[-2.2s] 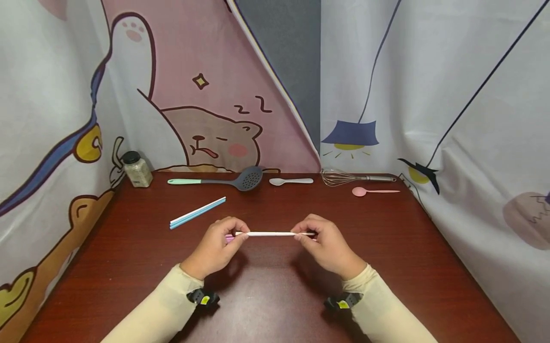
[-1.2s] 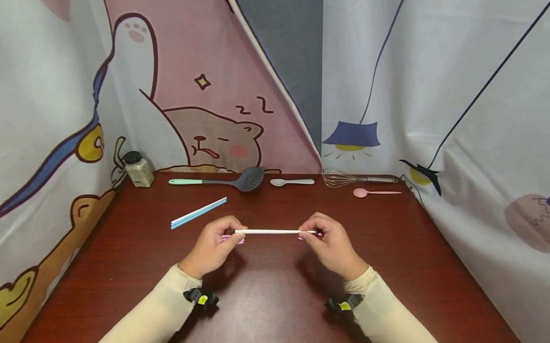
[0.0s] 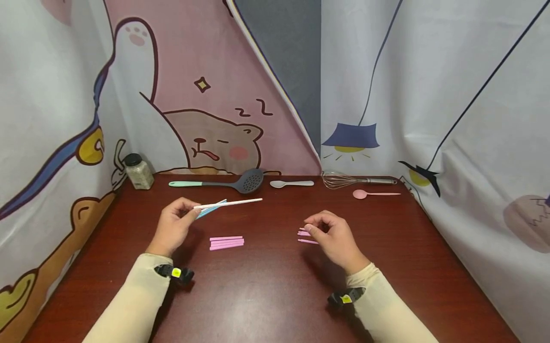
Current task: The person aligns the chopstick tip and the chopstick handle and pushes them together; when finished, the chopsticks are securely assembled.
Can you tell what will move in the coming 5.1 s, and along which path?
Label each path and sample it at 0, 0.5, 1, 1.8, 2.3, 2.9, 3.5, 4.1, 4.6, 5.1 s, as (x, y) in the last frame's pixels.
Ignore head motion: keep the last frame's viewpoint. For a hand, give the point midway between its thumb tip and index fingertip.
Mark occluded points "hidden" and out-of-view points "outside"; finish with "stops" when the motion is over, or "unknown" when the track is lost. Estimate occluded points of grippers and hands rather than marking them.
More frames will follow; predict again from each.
white chopstick: (228, 203) (197, 200) (199, 208) stops
pink chopstick handle: (226, 237) (226, 237) (226, 237) (226, 237) (226, 237) (226, 239) (227, 233) (248, 234) (255, 236) (255, 235)
pink chopstick tip: (303, 229) (303, 229) (303, 229) (303, 229) (313, 231) (314, 234) (315, 230) (294, 233) stops
left hand: (205, 208) (177, 208) (177, 216) (207, 222) (221, 238) (219, 240) (221, 235) (240, 235) (247, 237) (246, 235)
right hand: (312, 225) (320, 222) (320, 223) (324, 234) (328, 236) (330, 238) (328, 234) (309, 236) (304, 239) (304, 238)

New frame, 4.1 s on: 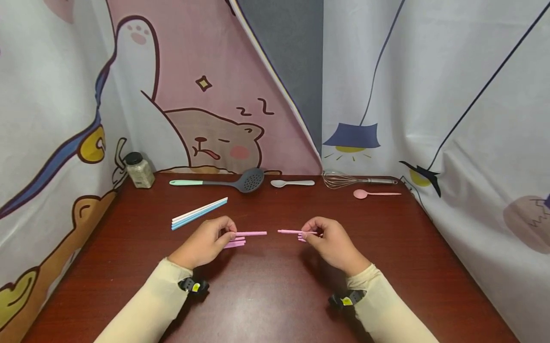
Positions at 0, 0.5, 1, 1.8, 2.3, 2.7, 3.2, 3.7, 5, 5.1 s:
pink chopstick handle: (249, 233) (256, 235) (256, 234) (256, 230) (257, 231) (256, 229) (248, 224) (199, 204) (187, 215) (187, 215)
pink chopstick tip: (296, 232) (293, 235) (293, 234) (293, 231) (294, 231) (293, 229) (284, 226) (230, 198) (215, 203) (216, 203)
left hand: (241, 235) (248, 236) (247, 234) (249, 232) (250, 234) (248, 232) (236, 224) (193, 207) (180, 218) (180, 219)
right hand: (310, 235) (305, 238) (305, 238) (304, 234) (304, 233) (303, 232) (308, 227) (312, 225) stops

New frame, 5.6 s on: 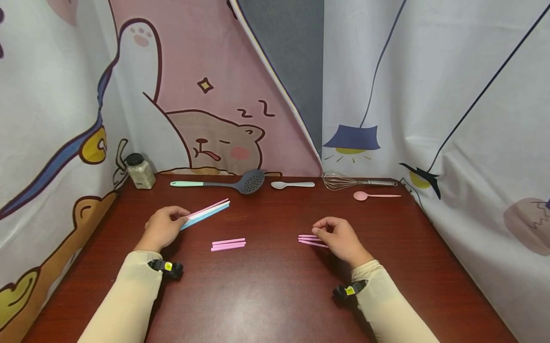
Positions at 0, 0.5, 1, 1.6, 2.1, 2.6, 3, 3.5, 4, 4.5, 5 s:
pink chopstick handle: (228, 241) (228, 241) (229, 241) (230, 243) (230, 241) (248, 237) (255, 239) (256, 243) (258, 236) (257, 232) (256, 231)
pink chopstick tip: (310, 235) (310, 235) (313, 238) (314, 240) (314, 239) (298, 239) (293, 240) (294, 242) (296, 238) (294, 233) (293, 232)
left hand: (192, 217) (225, 239) (226, 246) (224, 247) (226, 243) (243, 239) (249, 241) (250, 245) (252, 239) (249, 235) (246, 233)
right hand: (320, 230) (323, 238) (325, 243) (327, 245) (324, 243) (307, 242) (303, 243) (303, 245) (304, 241) (307, 235) (306, 234)

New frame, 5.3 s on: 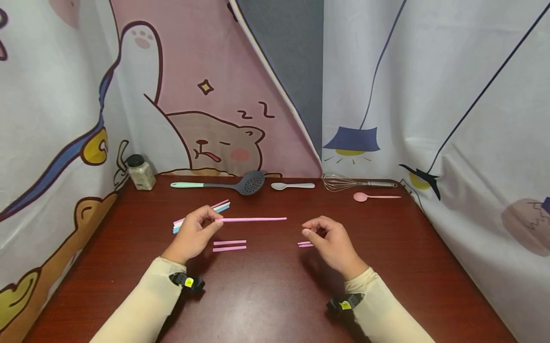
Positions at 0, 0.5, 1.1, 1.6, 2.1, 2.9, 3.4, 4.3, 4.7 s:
pink chopstick handle: (235, 220) (198, 206) (188, 208) stops
pink chopstick tip: (270, 219) (229, 200) (215, 202) stops
pink chopstick handle: (229, 242) (229, 242) (229, 242) (229, 242) (229, 242) (231, 242) (232, 243) (255, 235) (260, 237)
pink chopstick tip: (305, 243) (305, 243) (305, 243) (305, 243) (305, 243) (312, 243) (313, 242) (292, 238) (294, 239)
left hand: (228, 222) (190, 209) (178, 211) (180, 215) (202, 219) (225, 248) (226, 245) (247, 238) (250, 240)
right hand: (309, 230) (315, 227) (313, 229) (312, 229) (316, 236) (325, 245) (326, 246) (301, 240) (301, 240)

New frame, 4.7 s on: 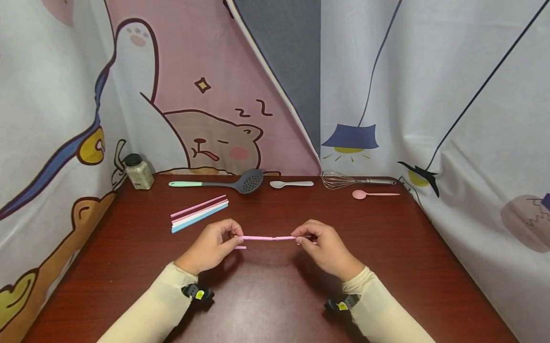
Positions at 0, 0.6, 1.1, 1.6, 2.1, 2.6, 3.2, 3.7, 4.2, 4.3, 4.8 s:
pink chopstick handle: (254, 237) (255, 238) (255, 238) (255, 233) (255, 232) (234, 218) (186, 208) stops
pink chopstick tip: (291, 238) (291, 239) (291, 239) (291, 235) (292, 233) (270, 217) (213, 200) stops
pink chopstick handle: (240, 248) (240, 248) (240, 248) (240, 248) (240, 248) (240, 248) (240, 248) (240, 248) (240, 248) (240, 248) (227, 247)
left hand: (248, 239) (248, 238) (249, 238) (250, 236) (249, 235) (227, 221) (179, 211) (178, 215) (199, 218) (210, 224) (223, 245)
right hand: (300, 239) (301, 239) (300, 239) (301, 237) (304, 235) (311, 225) (315, 231) (315, 231) (317, 236) (318, 237) (322, 244)

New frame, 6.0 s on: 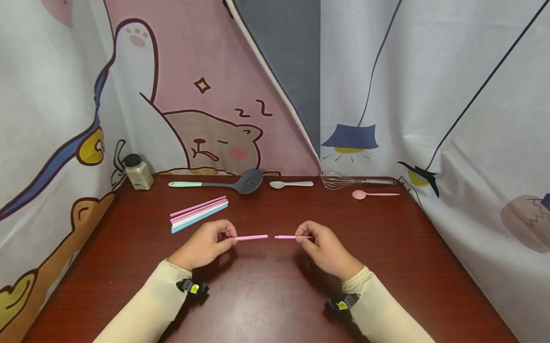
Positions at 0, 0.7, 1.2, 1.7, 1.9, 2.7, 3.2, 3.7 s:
pink chopstick handle: (250, 237) (257, 240) (255, 235) (257, 234) (256, 233) (188, 206) stops
pink chopstick tip: (293, 237) (294, 238) (293, 234) (294, 233) (293, 232) (217, 197) stops
left hand: (241, 241) (248, 243) (249, 238) (250, 236) (250, 235) (182, 210) (177, 213) (177, 216)

